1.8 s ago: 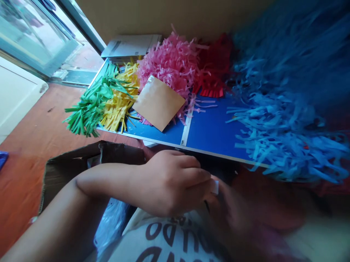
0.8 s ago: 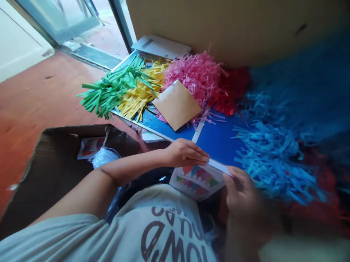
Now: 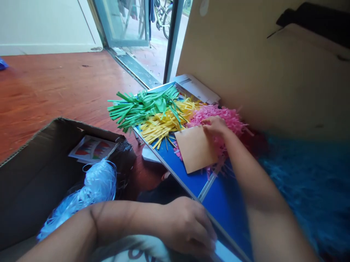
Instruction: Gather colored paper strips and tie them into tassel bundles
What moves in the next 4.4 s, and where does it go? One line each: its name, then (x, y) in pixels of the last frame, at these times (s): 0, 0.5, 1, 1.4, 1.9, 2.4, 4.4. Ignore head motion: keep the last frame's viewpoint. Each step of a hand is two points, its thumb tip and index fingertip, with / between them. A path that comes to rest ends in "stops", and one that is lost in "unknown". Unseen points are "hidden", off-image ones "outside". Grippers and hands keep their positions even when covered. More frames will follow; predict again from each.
white card with colorful bunting print: (224, 253) outside outside outside (217, 254) (216, 255) hidden
brown paper sheet: (196, 148) (193, 151) (220, 199) (240, 238) (239, 233) (242, 236) (290, 243)
left hand: (213, 258)/(209, 252) outside outside/(218, 261) (234, 258)/(232, 257) (230, 243)/(235, 242) (230, 245)/(236, 244) unknown
right hand: (204, 126)/(201, 123) (207, 131)/(208, 129) (254, 231)/(249, 225) (257, 255)/(248, 245) (249, 239)/(243, 233) (267, 249)/(276, 219) unknown

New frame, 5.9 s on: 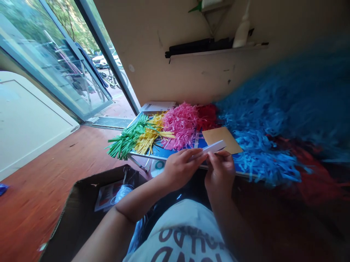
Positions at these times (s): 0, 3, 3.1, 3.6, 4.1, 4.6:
brown paper sheet: (223, 139) hidden (227, 139) (224, 150) (206, 156) (213, 166)
left hand: (201, 163)/(206, 156) (160, 157)/(156, 151) (172, 154)/(170, 148) (204, 141)/(202, 142) (193, 150)/(190, 151) (193, 174)/(191, 176)

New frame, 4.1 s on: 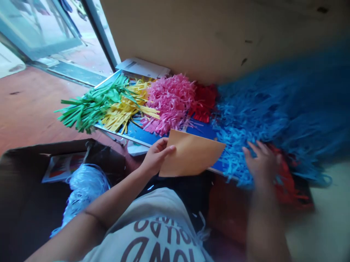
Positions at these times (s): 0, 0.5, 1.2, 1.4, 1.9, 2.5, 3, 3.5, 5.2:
brown paper sheet: (190, 154) (195, 168) (190, 177) (186, 178) (188, 180) (187, 183) (186, 182) (181, 179) (170, 193)
left hand: (177, 147)/(173, 145) (170, 179)/(167, 177) (166, 180)/(172, 158) (165, 163)/(173, 145) (168, 158)/(175, 152) (171, 168)/(174, 155) (170, 166)/(172, 153) (164, 176)/(166, 170) (170, 174)/(168, 174)
right hand: (241, 148)/(244, 144) (208, 184)/(225, 173) (202, 189)/(218, 171) (198, 190)/(213, 171) (198, 190)/(213, 171) (198, 190)/(211, 172) (199, 191)/(209, 172) unknown

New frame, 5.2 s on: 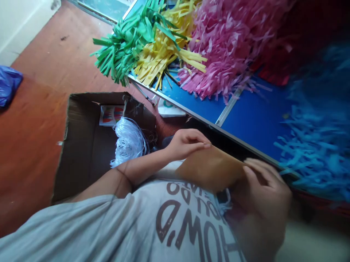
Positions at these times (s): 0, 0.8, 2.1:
left hand: (215, 148)/(210, 147) (225, 153)/(221, 155) (218, 156)/(218, 157)

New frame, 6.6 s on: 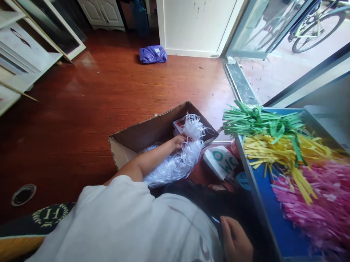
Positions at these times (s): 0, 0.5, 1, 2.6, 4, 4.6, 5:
bundle of white strings: (179, 156) (208, 164) (265, 190) (203, 155) (205, 179) stops
single white string: hidden hidden hidden (220, 183) hidden (239, 259) outside
left hand: (196, 139)/(194, 141) (228, 162)/(225, 157) (189, 172)/(190, 164) (206, 146)/(197, 141) outside/(309, 257) unknown
right hand: (222, 219)/(220, 218) (224, 166)/(221, 164) (328, 207)/(328, 197) (228, 196)/(225, 196) unknown

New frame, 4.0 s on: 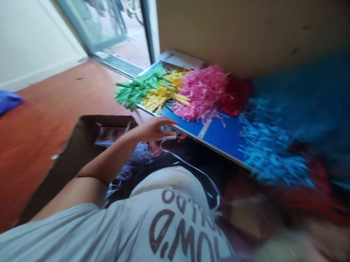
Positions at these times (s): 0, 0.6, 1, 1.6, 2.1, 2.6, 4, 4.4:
single white string: hidden (196, 165) (208, 176) hidden hidden hidden (181, 149) (181, 149)
orange-red fringed paper strip: (312, 178) (312, 178) (312, 178) (323, 175) outside outside (214, 125) (220, 131)

